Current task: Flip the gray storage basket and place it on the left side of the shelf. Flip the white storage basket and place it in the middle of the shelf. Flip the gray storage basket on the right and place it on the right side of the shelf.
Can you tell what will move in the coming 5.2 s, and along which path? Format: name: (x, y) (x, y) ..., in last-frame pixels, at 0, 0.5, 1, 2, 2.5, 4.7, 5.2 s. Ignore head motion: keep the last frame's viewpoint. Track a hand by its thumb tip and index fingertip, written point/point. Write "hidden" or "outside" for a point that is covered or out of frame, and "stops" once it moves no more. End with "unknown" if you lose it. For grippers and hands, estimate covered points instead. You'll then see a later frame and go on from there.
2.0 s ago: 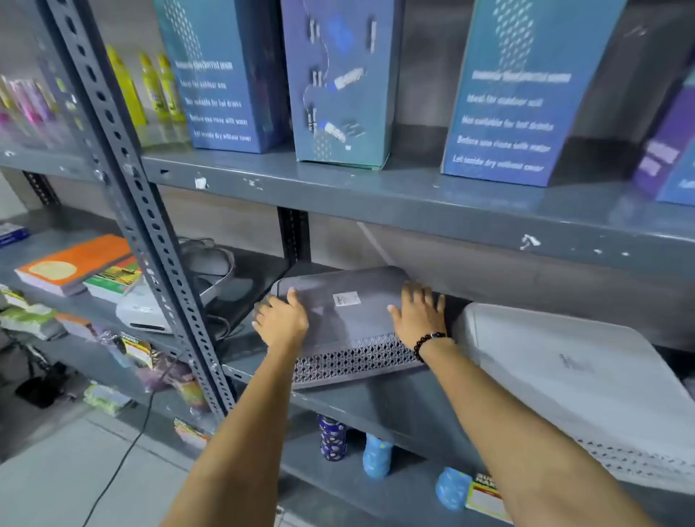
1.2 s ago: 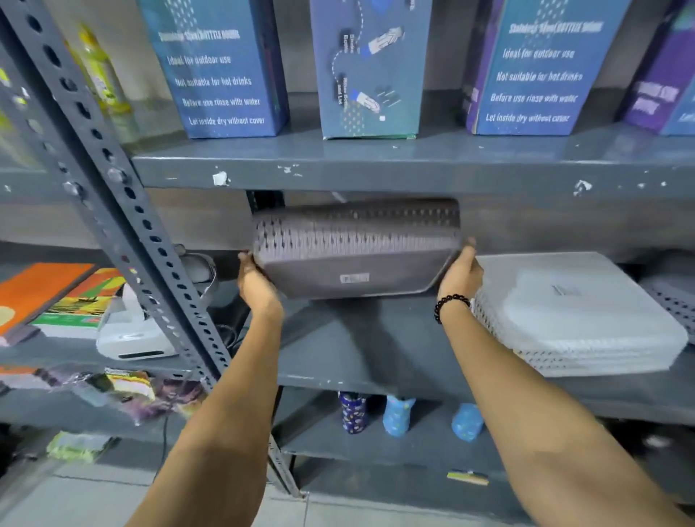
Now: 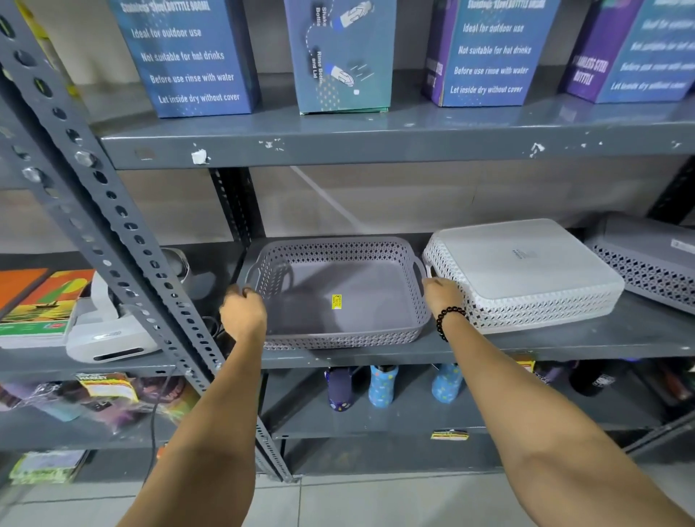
gray perforated plastic basket: (337, 293) (306, 294) stops
gray perforated plastic basket: (649, 261) (649, 261) (649, 261) (649, 261) (649, 261) outside outside
left hand: (243, 291)/(239, 292) (411, 235)/(407, 240) (458, 241)/(438, 257) (436, 283)/(445, 289) (434, 299)/(436, 298) (622, 220)/(646, 241) (623, 265)/(618, 270)
right hand: (427, 283)/(426, 293) (508, 246)/(504, 243) (582, 250)/(588, 260) (601, 268)/(590, 271) (599, 277)/(587, 274) outside outside

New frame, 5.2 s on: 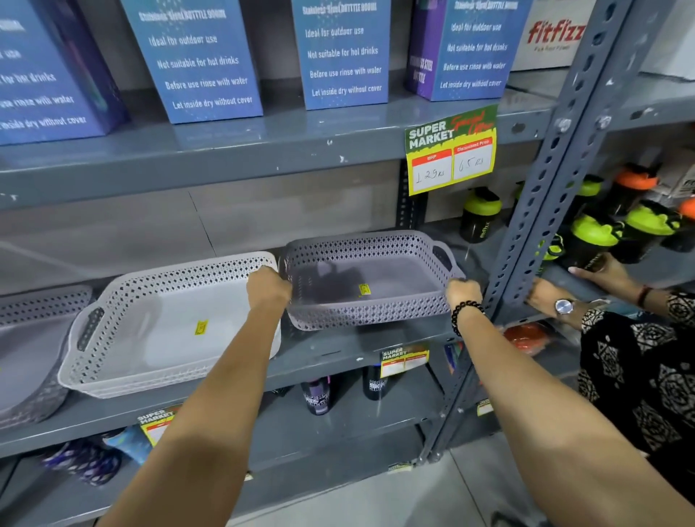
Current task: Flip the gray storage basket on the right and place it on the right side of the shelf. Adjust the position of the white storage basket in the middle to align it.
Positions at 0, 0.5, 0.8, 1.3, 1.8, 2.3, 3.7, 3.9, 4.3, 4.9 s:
left hand: (280, 288)/(281, 293) (280, 296)/(278, 291) (241, 279)/(234, 284) (80, 317)/(70, 316) (84, 319)/(84, 303) (70, 342)/(77, 301) (72, 343)/(79, 309) (72, 343)/(79, 308) (72, 341)/(77, 308) (69, 348)/(77, 309)
right hand: (456, 282)/(459, 287) (452, 287)/(460, 286) (405, 279)/(414, 266) (269, 290)/(284, 271) (279, 299)/(282, 269) (283, 302)/(278, 270) (291, 312)/(284, 275) stops

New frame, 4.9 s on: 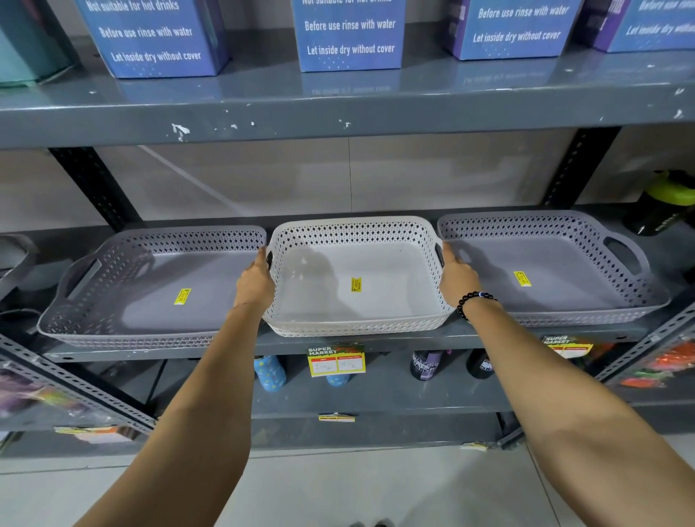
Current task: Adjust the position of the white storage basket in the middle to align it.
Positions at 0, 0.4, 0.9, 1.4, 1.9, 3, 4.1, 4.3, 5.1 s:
left hand: (256, 276)/(260, 242) (258, 273)/(260, 241) (259, 272)/(262, 240) (260, 273)/(262, 239) (261, 273)/(262, 240) (260, 274)/(261, 241) (262, 270)/(263, 240) (262, 269)/(264, 241) (268, 261)/(259, 236)

